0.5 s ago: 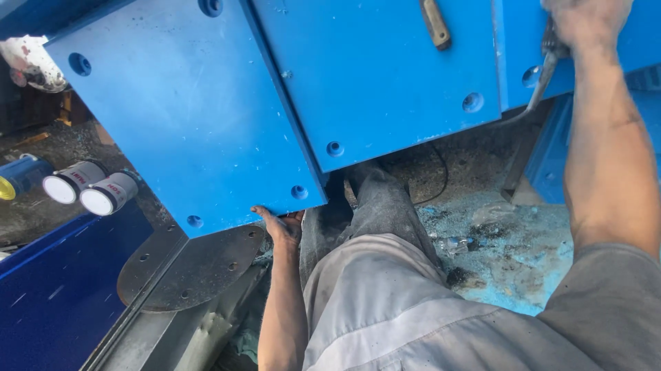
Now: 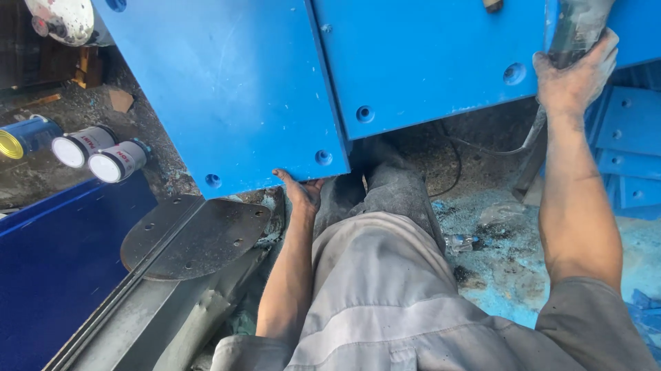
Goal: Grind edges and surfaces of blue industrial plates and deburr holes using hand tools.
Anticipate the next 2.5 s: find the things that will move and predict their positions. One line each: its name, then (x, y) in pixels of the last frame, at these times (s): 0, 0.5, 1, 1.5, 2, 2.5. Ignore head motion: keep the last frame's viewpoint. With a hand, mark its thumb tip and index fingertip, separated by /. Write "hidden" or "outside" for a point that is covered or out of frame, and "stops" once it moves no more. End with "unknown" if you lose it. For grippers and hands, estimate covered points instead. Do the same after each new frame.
blue plate with four corner holes: (220, 82) (227, 76) (306, 93) (402, 74) (372, 75) (553, 11)
corded angle grinder: (578, 26) (578, 20) outside outside outside outside
left hand: (272, 173)/(289, 166) (267, 181)/(287, 166) (373, 176)/(384, 163) (548, 114)/(561, 123) (393, 166)/(382, 165) (539, 112)/(518, 96)
right hand: (542, 65)/(598, 32) (535, 63)/(601, 38) (552, 64)/(619, 28) (630, 132)/outside (637, 184)/outside (645, 226)/outside

